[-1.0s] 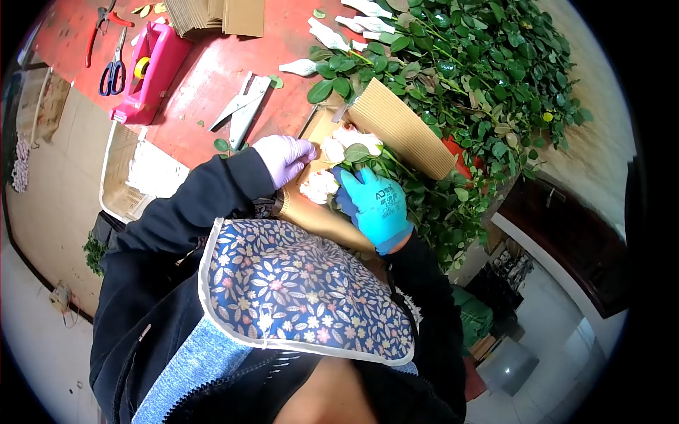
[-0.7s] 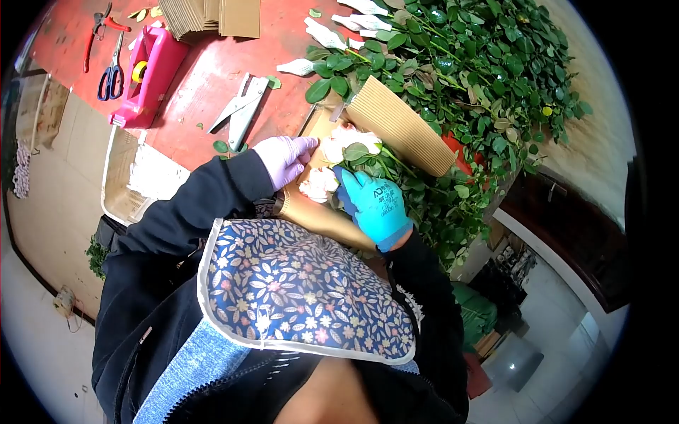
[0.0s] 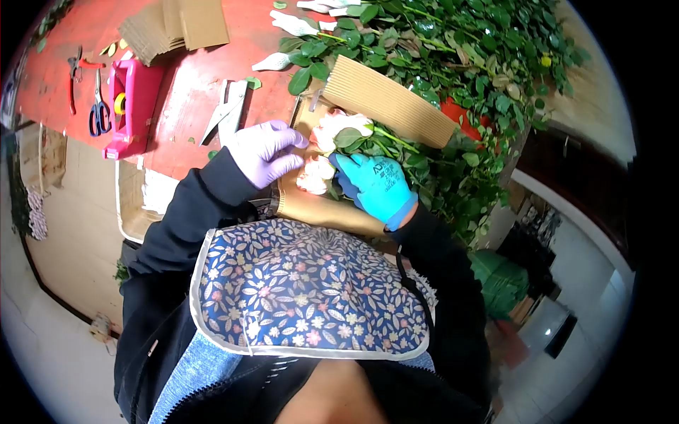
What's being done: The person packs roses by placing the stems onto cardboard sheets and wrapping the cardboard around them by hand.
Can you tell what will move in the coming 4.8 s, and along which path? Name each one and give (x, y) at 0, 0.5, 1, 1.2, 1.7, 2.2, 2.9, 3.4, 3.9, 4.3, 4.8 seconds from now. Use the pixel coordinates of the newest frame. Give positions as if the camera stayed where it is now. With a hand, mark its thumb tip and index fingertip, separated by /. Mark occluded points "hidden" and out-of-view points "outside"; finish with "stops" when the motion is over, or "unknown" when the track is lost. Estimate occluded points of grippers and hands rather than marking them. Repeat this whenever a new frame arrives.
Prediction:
pale pink rose with leafy stem: (358, 125) (358, 125) (358, 125) (358, 125) (358, 125) (358, 125) (358, 122) (367, 128) (380, 156) (388, 149) (346, 180)
pale pink rose with leafy stem: (327, 135) (327, 135) (327, 135) (327, 135) (327, 135) (326, 127) (334, 125) (341, 124) (352, 136) (363, 130) (350, 126)
left hand: (301, 165)/(307, 140) (314, 166)/(326, 152) (319, 184)/(318, 164) (311, 178)/(315, 160) (307, 178)/(315, 155) (307, 180)/(315, 157) (317, 178)/(340, 159) (316, 184)/(332, 162) (311, 178)/(330, 161) (312, 175)/(330, 155) (319, 175)/(336, 165)
right hand: (344, 179)/(335, 160) (345, 169)/(338, 156) (345, 179)/(339, 163) (343, 178)/(339, 162) (355, 159)/(355, 145) (345, 146)/(346, 132) (347, 163)/(346, 146) (373, 149)/(381, 126) (395, 167)/(398, 152) (394, 167)/(400, 147) (371, 166)/(373, 156)

